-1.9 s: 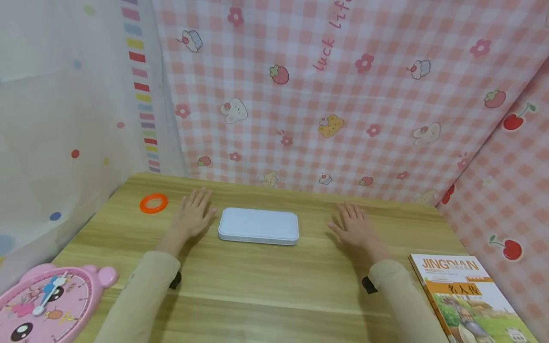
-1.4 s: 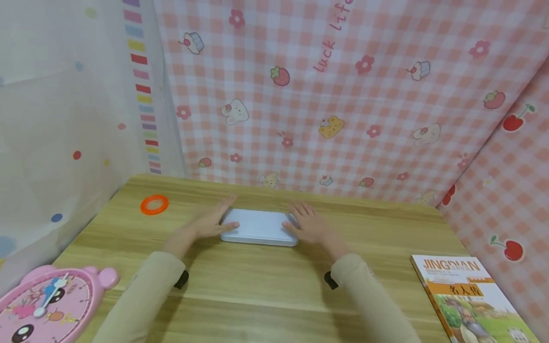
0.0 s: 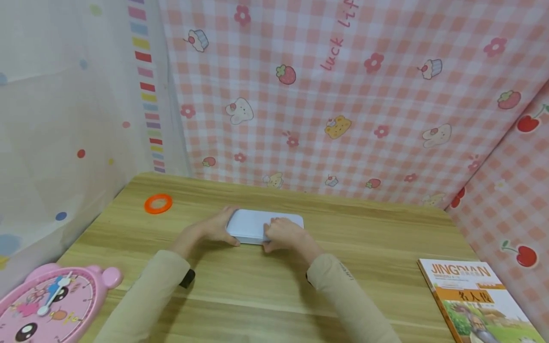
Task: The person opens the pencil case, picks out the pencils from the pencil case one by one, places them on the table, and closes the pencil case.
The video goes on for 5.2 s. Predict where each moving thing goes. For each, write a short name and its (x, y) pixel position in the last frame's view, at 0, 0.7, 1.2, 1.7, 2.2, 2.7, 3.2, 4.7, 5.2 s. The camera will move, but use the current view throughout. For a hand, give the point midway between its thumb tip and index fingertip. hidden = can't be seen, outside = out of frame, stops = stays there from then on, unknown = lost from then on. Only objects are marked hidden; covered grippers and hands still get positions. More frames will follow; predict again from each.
black striped pencil: hidden hidden hidden hidden hidden hidden (265, 218) (336, 211) (335, 218)
right hand: (267, 236) (285, 225) (287, 215) (296, 197) (295, 207) (294, 204) (283, 217) (349, 216) (348, 221)

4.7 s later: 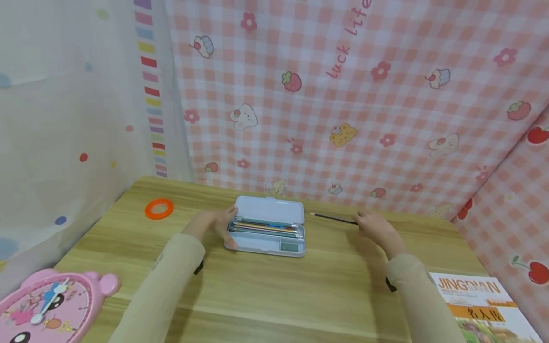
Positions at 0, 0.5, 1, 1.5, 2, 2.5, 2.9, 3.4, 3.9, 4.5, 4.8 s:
teal striped pencil: hidden hidden hidden hidden (268, 223) (267, 222) (270, 219) (299, 214) (334, 224) (338, 228) (339, 228)
right hand: (353, 225) (352, 230) (349, 229) (317, 221) (284, 221) (283, 223) (285, 221) (317, 218) (346, 225) (352, 229) (351, 229)

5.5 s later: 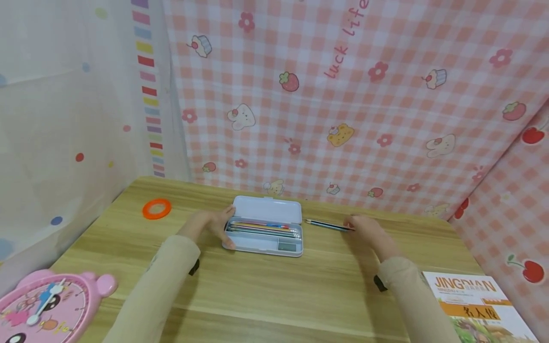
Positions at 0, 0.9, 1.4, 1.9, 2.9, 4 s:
yellow striped pencil: (261, 227) (261, 227) (265, 224) (303, 220) (337, 230) (340, 234)
right hand: (342, 226) (284, 229) (289, 224) (325, 221) (359, 234) (314, 228)

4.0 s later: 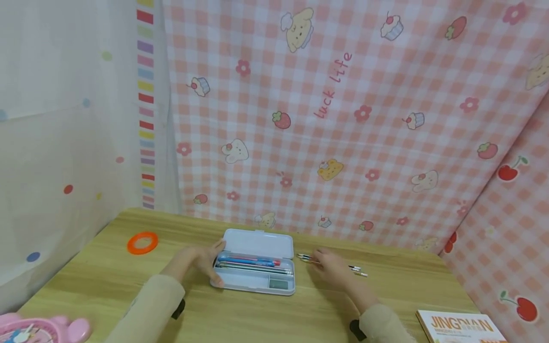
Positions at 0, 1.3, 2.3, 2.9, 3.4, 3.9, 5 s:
teal striped pencil: hidden (253, 266) (316, 260) (332, 266) stops
right hand: (307, 260) (274, 263) (333, 262) (344, 268) (345, 269) (321, 264) (271, 262)

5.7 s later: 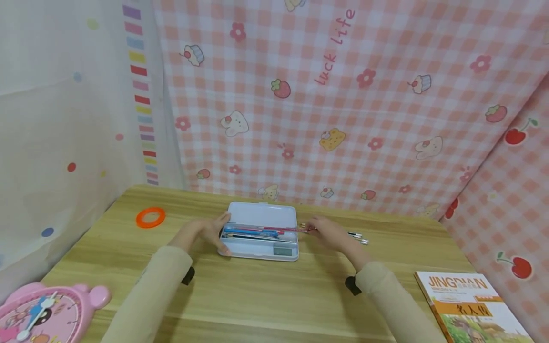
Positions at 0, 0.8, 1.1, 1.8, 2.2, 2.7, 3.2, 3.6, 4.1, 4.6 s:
red striped pencil: (287, 229) (333, 235) (335, 239) stops
right hand: (305, 229) (349, 239) (349, 241) (346, 239) (338, 236) (298, 232) (275, 240) (276, 240) (276, 241) (285, 234)

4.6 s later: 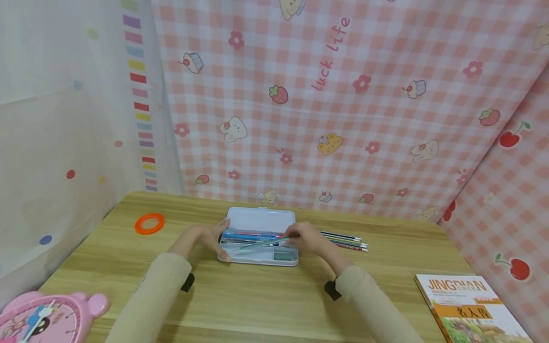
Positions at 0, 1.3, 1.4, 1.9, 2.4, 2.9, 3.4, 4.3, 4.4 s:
green striped pencil: (264, 242) (334, 245) stops
dark blue striped pencil: hidden hidden hidden hidden hidden (255, 242) (255, 243) (313, 239) (320, 240)
right hand: (284, 238) (346, 246) (345, 246) (345, 247) (328, 242) (282, 239) (276, 243) (327, 240) (333, 241)

